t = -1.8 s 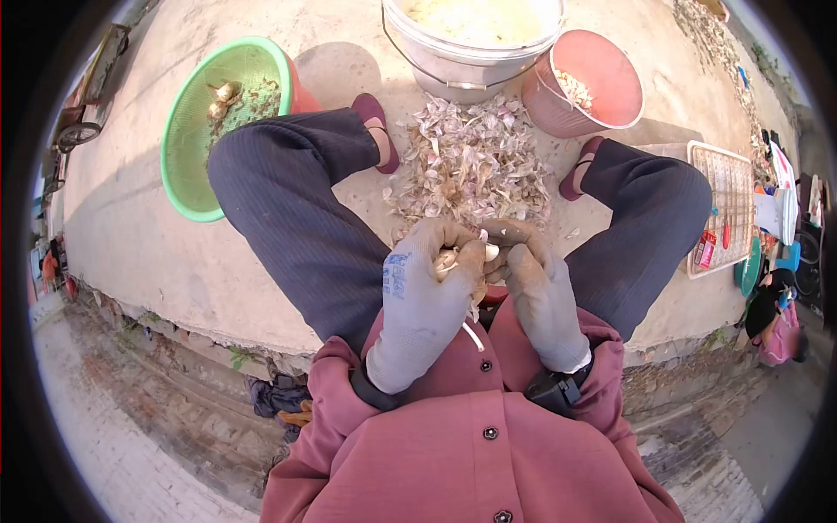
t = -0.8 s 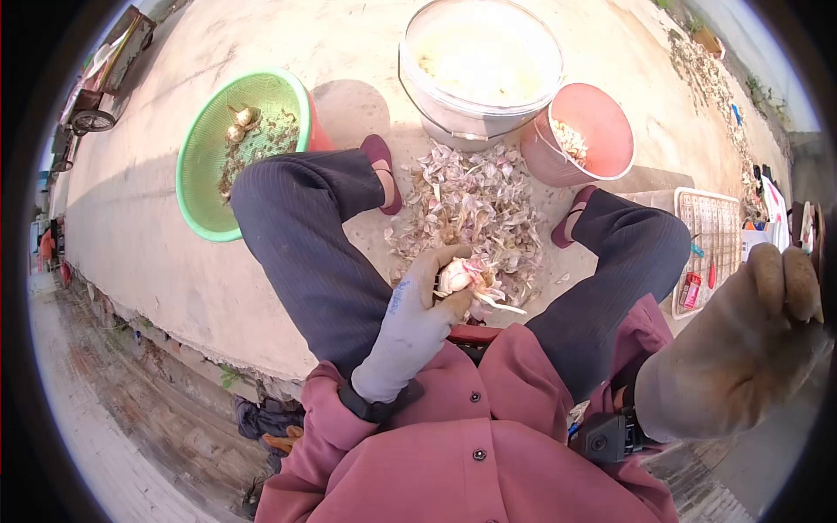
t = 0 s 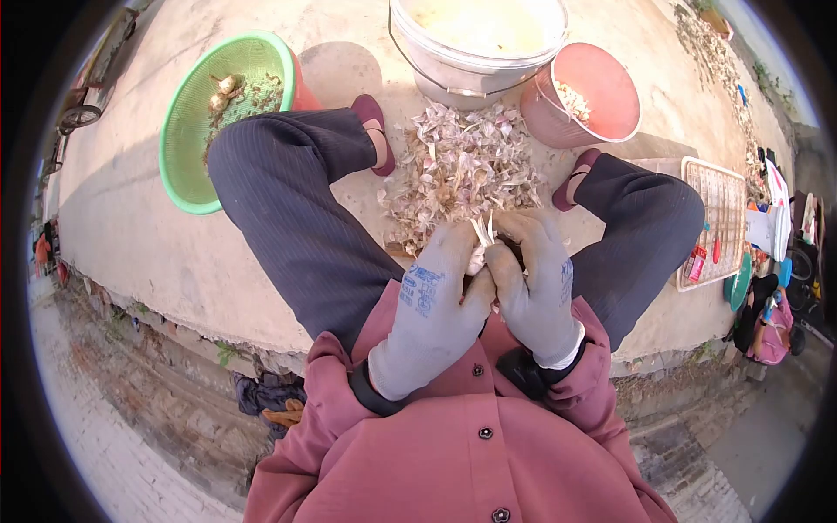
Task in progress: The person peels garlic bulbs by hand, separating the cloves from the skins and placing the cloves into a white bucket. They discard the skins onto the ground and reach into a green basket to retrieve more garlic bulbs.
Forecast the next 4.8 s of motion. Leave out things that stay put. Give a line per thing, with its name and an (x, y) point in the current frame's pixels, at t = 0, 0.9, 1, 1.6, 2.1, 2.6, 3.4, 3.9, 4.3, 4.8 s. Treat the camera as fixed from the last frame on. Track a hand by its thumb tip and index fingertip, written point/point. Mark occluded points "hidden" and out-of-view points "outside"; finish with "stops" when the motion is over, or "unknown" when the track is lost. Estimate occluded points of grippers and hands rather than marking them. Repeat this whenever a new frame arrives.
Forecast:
garlic bulb: (479, 256) (461, 260) (451, 260) (457, 270) (469, 276) (467, 270) (486, 275) (468, 275) (424, 253) (462, 271)
garlic clove: hidden (511, 249) (515, 240) (507, 262) (507, 266) (518, 258) (506, 256) (507, 251) (511, 251) (499, 269)
left hand: (479, 273)/(483, 247) (473, 259)/(477, 235) (469, 259)/(468, 242) (487, 271)/(487, 260) (492, 269)/(488, 267) (485, 266)/(485, 261) (496, 267)/(495, 255) (486, 274)/(487, 265) (447, 247)/(449, 215) (481, 271)/(478, 262)
right hand: (495, 251)/(495, 221) (527, 248)/(501, 228) (529, 239)/(506, 215) (520, 255)/(504, 248) (519, 255)/(492, 250) (535, 246)/(504, 243) (517, 252)/(495, 245) (521, 250)/(505, 238) (531, 243)/(511, 245) (510, 255)/(497, 256)

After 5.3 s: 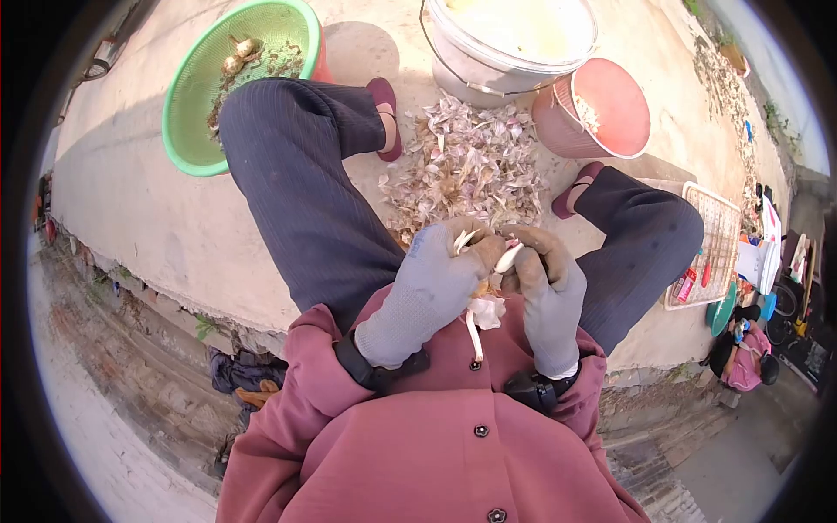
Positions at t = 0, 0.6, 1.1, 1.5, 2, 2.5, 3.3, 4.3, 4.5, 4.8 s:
garlic bulb: (471, 248) (465, 245) (470, 251) (473, 256) (478, 262) (488, 262) (482, 260) (483, 227) (494, 235) (505, 243)
garlic clove: (507, 259) (510, 259) (511, 256) (509, 264) (514, 263) (522, 262) (536, 249) hidden hidden hidden
left hand: (497, 246)/(497, 257) (478, 239)/(474, 227) (486, 269)/(499, 246) (485, 268)/(494, 256) (490, 256)/(492, 248) (494, 259)/(499, 247) (504, 263)/(510, 259) (486, 242)/(486, 172) (497, 253)/(498, 182) (505, 260)/(510, 208)
right hand: (520, 255)/(508, 238) (514, 261)/(503, 225) (519, 259)/(513, 221) (521, 262)/(516, 222) (530, 259)/(516, 242) (542, 256)/(523, 243) (552, 241)/(532, 233) (556, 192)/(559, 145) (519, 234)/(518, 198) (525, 252)/(525, 222)

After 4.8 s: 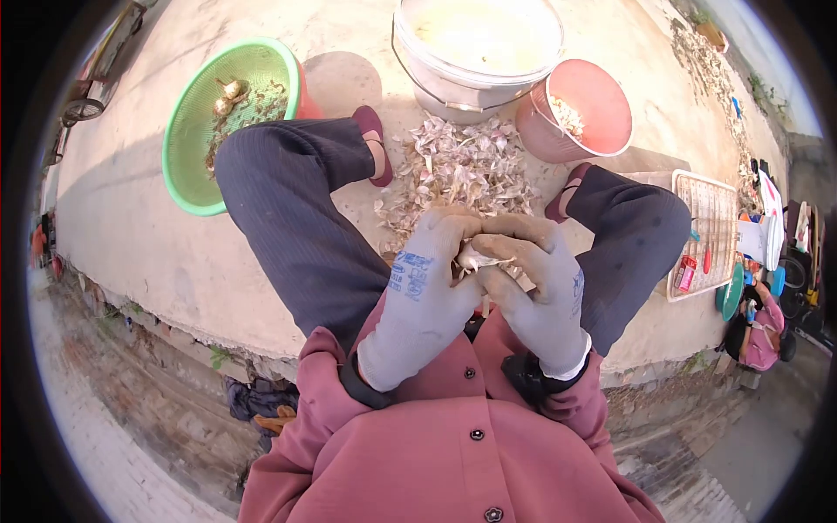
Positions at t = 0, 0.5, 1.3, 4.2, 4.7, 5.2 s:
left hand: (480, 274)/(479, 224) (494, 285)/(487, 222) (476, 266)/(479, 218) unknown
right hand: (494, 265)/(490, 237) (516, 243)/(514, 237) (538, 236)/(553, 200) unknown

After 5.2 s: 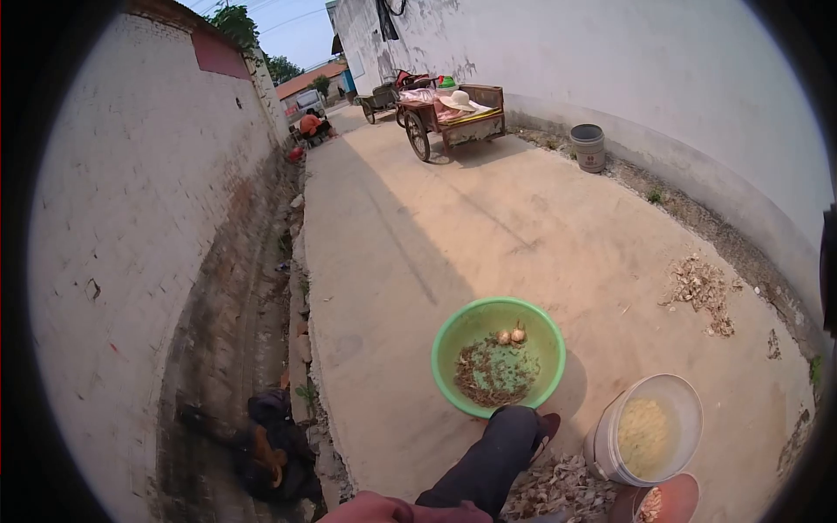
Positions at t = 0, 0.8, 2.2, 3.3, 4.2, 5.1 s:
left hand: (583, 522)/(589, 522) outside/(563, 521) outside outside outside outside
right hand: outside/(585, 522) outside/(588, 513) outside outside outside outside

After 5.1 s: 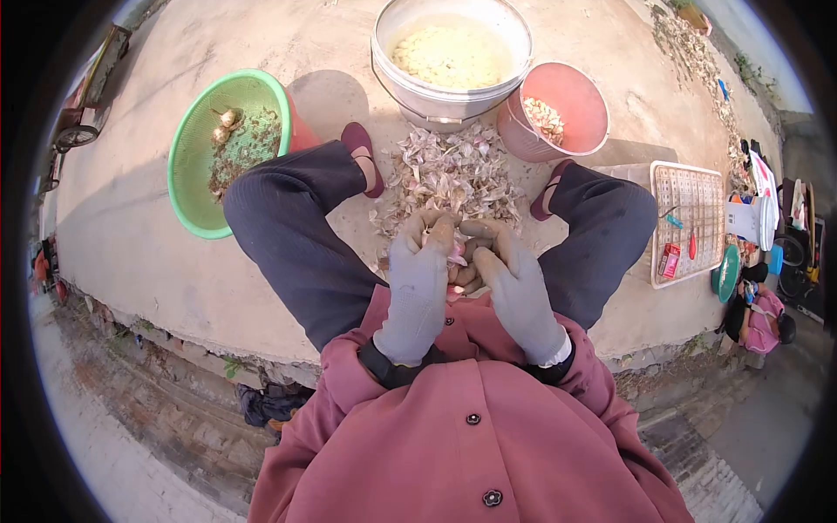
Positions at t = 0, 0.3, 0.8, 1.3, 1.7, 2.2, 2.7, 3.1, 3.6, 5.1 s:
garlic bulb: (449, 243) (428, 212) (397, 196) (398, 207) (405, 208) (398, 209) (402, 205) (403, 205) (404, 203) (438, 242)
left hand: (446, 222)/(452, 223) (411, 192)/(425, 182) (395, 179)/(404, 185) (393, 189)/(403, 198) (398, 192)/(408, 196) (392, 192)/(402, 196) (398, 193)/(405, 196) (399, 189)/(407, 197) (399, 191)/(407, 198) (463, 234)/(470, 226)
right hand: (481, 253)/(465, 230) (488, 219)/(466, 208) (435, 235)/(437, 241) (452, 243)/(455, 243) (432, 203)/(436, 205) (456, 258)/(468, 253) (457, 271)/(466, 271) (469, 258)/(480, 242) (437, 263)/(446, 266) (484, 237)/(471, 210)

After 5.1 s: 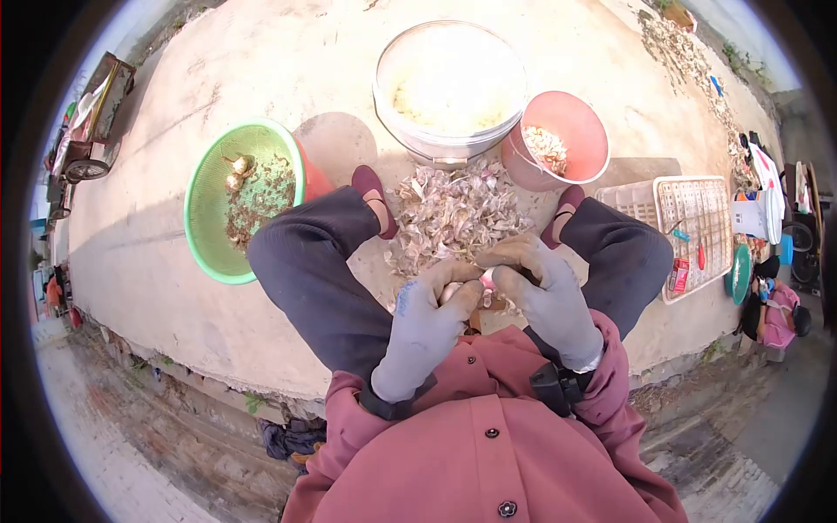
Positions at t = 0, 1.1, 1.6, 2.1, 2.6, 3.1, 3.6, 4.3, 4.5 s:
garlic bulb: (451, 293) (457, 313) (450, 316) (435, 312) (460, 312) (443, 307) stops
garlic clove: (488, 278) (492, 286) (489, 305) (499, 297) (496, 299) (474, 302) (475, 302) (478, 298) (468, 296)
left hand: (474, 284)/(480, 275) (478, 306)/(483, 302) (477, 312)/(480, 305) (451, 303)/(452, 297) (481, 304)/(480, 302) (459, 299)/(469, 299) (454, 309)/(458, 295) (461, 315)/(456, 294) (468, 310)/(462, 288)
right hand: (494, 287)/(480, 262) (493, 299)/(481, 275) (491, 321)/(486, 285) (510, 297)/(489, 279) (504, 296)/(487, 281) (486, 295)/(470, 282) (490, 296)/(480, 279) (490, 292)/(481, 275) (487, 298)/(479, 279)

